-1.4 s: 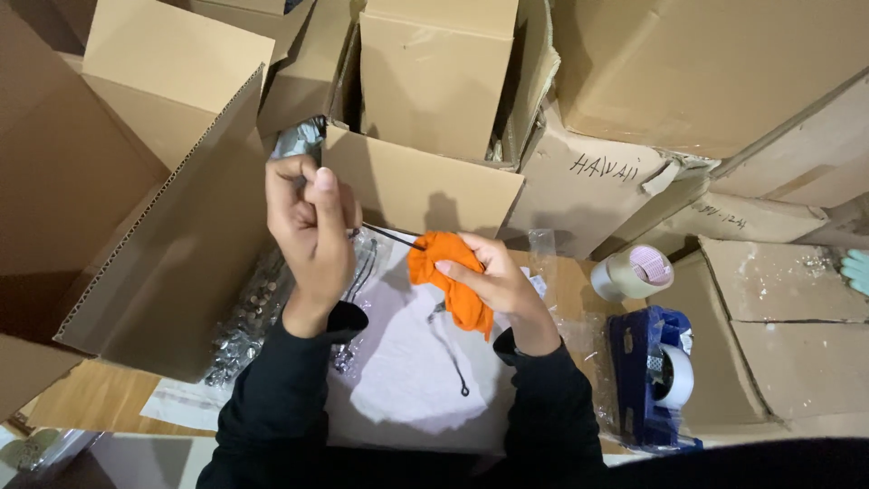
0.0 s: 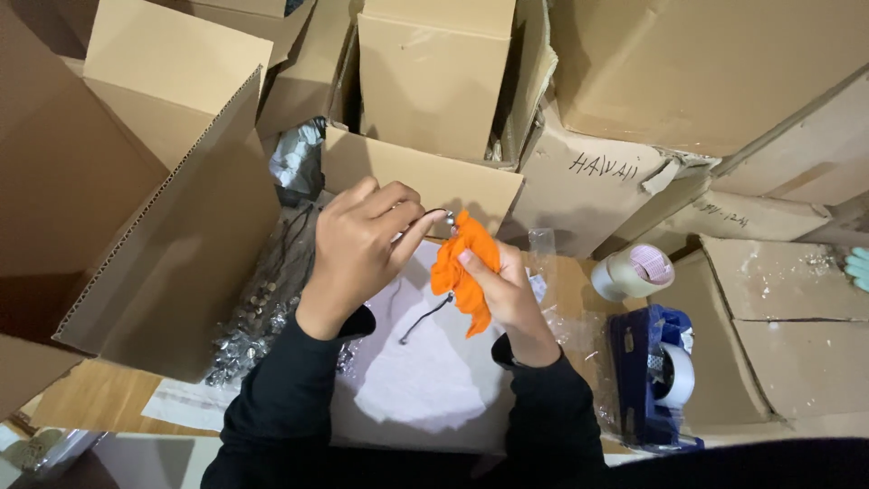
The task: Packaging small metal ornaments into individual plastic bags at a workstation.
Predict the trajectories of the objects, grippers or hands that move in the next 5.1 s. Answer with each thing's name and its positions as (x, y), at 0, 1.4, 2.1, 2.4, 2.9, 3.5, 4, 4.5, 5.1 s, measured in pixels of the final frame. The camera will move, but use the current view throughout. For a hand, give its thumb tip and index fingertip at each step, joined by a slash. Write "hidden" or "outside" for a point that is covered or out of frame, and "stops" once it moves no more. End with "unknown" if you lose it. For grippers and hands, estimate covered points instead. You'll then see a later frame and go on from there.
orange cloth: (466, 269) (447, 269) (438, 289) (444, 300) (431, 316) (453, 357) (441, 371) (461, 380) (455, 365)
black cord necklace with metal beads: (452, 224) (426, 215) (421, 228) (410, 231) (390, 257) (399, 308) (377, 305) (374, 306) (425, 358)
left hand: (435, 211)/(415, 229) (408, 179)/(389, 210) (401, 175)/(385, 208) (390, 174)/(376, 202) (361, 186)/(347, 218) (351, 243)/(339, 271) (335, 248)/(336, 267) (309, 251)/(313, 270) (425, 372)/(404, 345)
right hand: (459, 251)/(455, 259) (438, 255)/(433, 258) (426, 294)/(420, 294) (429, 294)/(440, 301) (418, 316)/(431, 325) (441, 339)/(455, 352) (429, 361)/(439, 371) (456, 363)/(449, 366) (450, 335)/(458, 334)

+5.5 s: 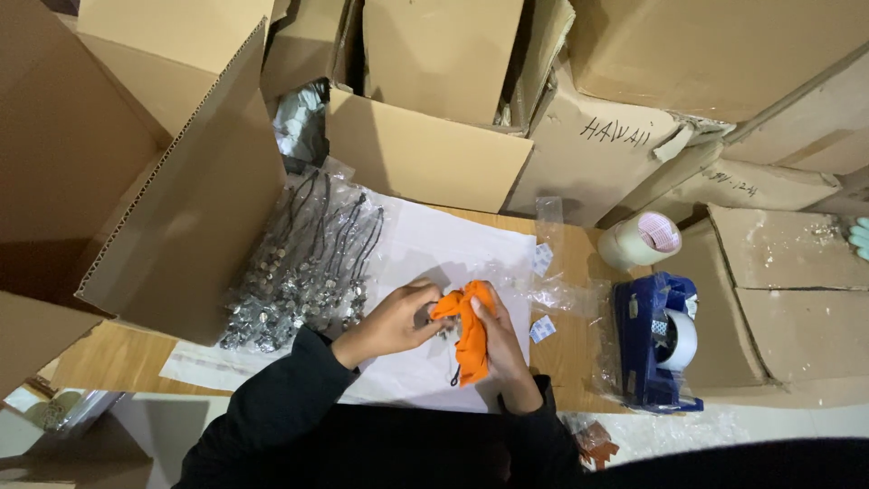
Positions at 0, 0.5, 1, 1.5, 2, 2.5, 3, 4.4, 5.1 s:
orange cloth: (468, 329) (464, 332) (474, 355) (496, 373) (555, 346) (563, 355) stops
black cord necklace with metal beads: (447, 323) (443, 309) (439, 299) (419, 273) (433, 284) (431, 286) (437, 324) (445, 336) (442, 343)
left hand: (449, 324)/(432, 313) (444, 306)/(425, 319) (425, 288)/(412, 299) (410, 270)/(401, 274) (426, 283)/(416, 290) (427, 283)/(421, 287) (431, 334)/(444, 274) (447, 345)/(455, 284) (451, 309)/(456, 302)
right hand: (472, 296)/(484, 281) (454, 315)/(456, 327) (470, 339)/(474, 328) (489, 355)/(482, 335) (550, 330)/(584, 321) (488, 326)/(484, 318) (517, 309)/(518, 305) (449, 308)/(452, 306) (455, 309)/(459, 304)

